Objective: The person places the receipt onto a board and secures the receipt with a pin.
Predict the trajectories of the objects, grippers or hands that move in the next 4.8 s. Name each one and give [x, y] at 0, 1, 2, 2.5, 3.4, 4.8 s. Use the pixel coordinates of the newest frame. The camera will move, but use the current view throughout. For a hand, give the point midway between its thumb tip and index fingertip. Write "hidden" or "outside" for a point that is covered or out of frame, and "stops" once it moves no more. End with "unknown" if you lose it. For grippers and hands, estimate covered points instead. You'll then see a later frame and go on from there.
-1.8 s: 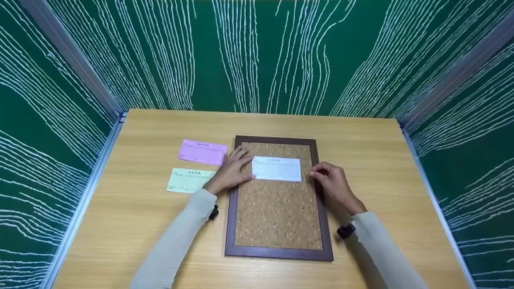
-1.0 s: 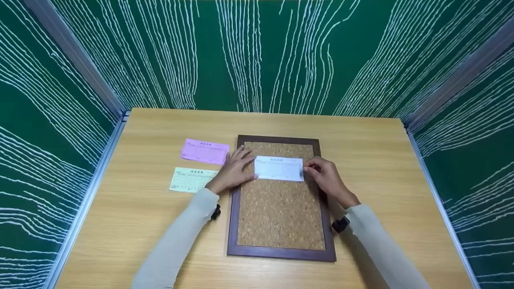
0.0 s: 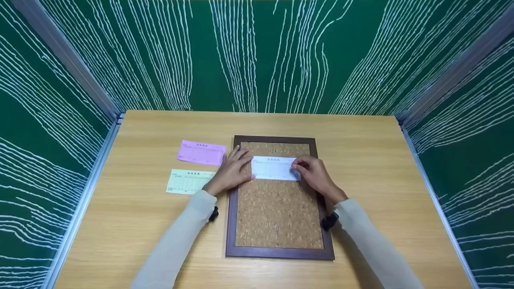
orange push pin: [292, 165] [288, 163] [283, 160] [281, 160] [276, 158] [274, 157]
right hand: [302, 164] [298, 162] [294, 158] [291, 157] [286, 155] [286, 156]

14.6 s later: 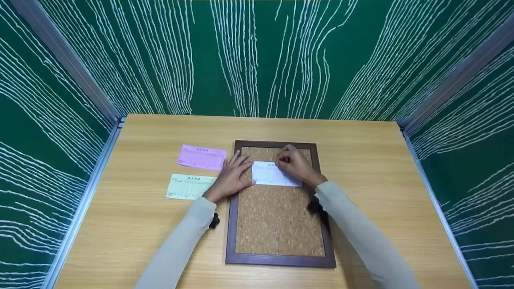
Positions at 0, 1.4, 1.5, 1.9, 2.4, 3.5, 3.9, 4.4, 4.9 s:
right hand: [286, 161] [291, 162] [292, 162] [299, 164] [309, 164] [323, 167] [325, 166] [325, 169] [327, 171]

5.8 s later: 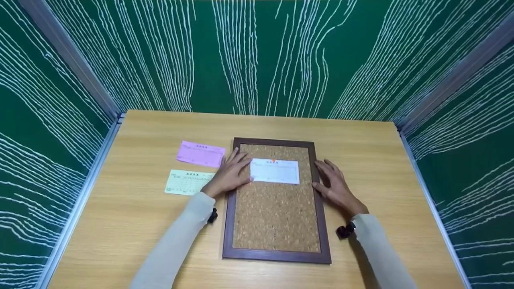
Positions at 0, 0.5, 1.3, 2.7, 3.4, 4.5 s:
left hand: [263, 167] [263, 167] [254, 165] [232, 166] [218, 168] [193, 168]

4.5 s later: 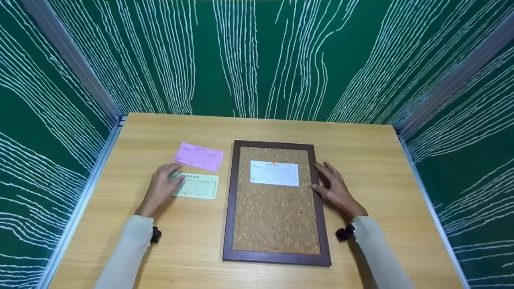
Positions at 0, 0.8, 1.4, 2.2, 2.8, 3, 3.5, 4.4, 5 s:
left hand: [193, 170] [188, 172] [185, 172] [184, 171] [184, 173] [183, 173] [183, 172] [182, 173] [180, 168]

